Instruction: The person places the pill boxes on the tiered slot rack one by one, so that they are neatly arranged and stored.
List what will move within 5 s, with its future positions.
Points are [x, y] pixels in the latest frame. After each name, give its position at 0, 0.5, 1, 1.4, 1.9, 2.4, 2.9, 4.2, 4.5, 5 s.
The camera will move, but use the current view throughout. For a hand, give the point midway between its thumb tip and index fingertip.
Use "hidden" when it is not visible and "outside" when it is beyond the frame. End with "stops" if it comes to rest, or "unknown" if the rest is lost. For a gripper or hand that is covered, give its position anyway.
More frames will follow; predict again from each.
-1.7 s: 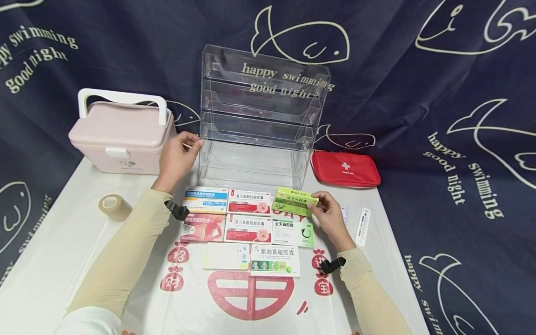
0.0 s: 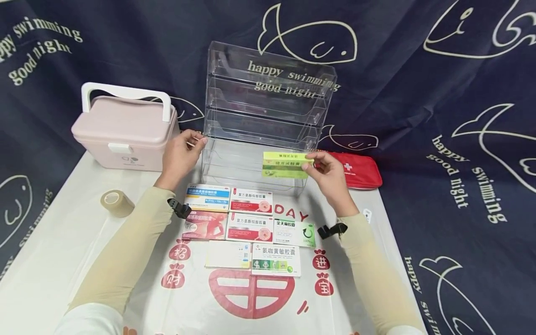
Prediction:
lime green medicine box: [286, 165] [273, 114] [262, 64] [254, 37] [247, 40] [243, 53] [242, 58] stops
right hand: [311, 161] [299, 106] [289, 57] [282, 31] [271, 31] [267, 43] [264, 50] stops

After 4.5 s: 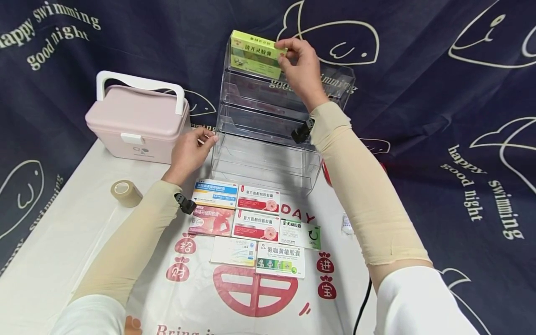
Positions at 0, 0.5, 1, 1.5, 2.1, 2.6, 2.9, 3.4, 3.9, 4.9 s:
right hand: [282, 51] [285, 50] [286, 52] [307, 126] [320, 211] [321, 227] [321, 228] [321, 229] [323, 232] [326, 229]

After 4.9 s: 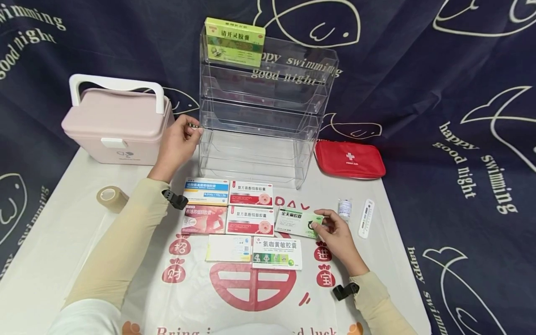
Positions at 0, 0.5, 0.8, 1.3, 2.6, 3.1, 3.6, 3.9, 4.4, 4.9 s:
white medicine box with green end and ring logo: [298, 222] [300, 219] [299, 219] [300, 217] [300, 215] [303, 185] [306, 141] [308, 119] [311, 75] [313, 45]
right hand: [319, 219] [320, 218] [320, 219] [321, 218] [320, 215] [326, 187] [332, 140] [333, 114] [338, 68] [339, 38]

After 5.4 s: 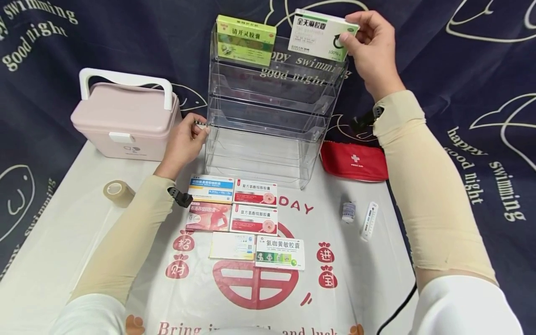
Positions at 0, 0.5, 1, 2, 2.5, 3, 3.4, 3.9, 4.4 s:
white medicine box with green end and ring logo: [322, 35] [318, 42] [316, 55] stops
right hand: [349, 27] [343, 34] [339, 47] [341, 49] [344, 50] [335, 108] [310, 204] [299, 244] [301, 248]

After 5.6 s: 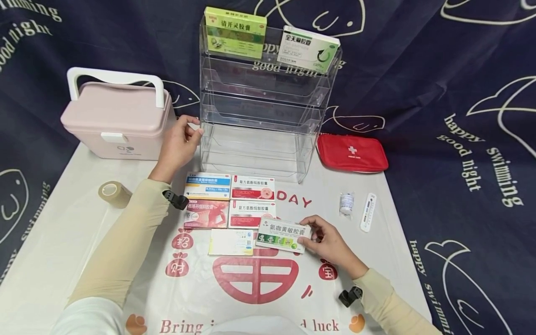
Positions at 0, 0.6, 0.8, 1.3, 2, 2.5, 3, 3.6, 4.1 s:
white medicine box with green picture strip: [282, 235] [282, 233] [282, 233] [282, 232] [282, 231] [282, 231] [282, 224] [277, 158] [266, 101]
right hand: [305, 233] [306, 231] [306, 231] [306, 231] [307, 232] [308, 231] [307, 224] [306, 157] [293, 95]

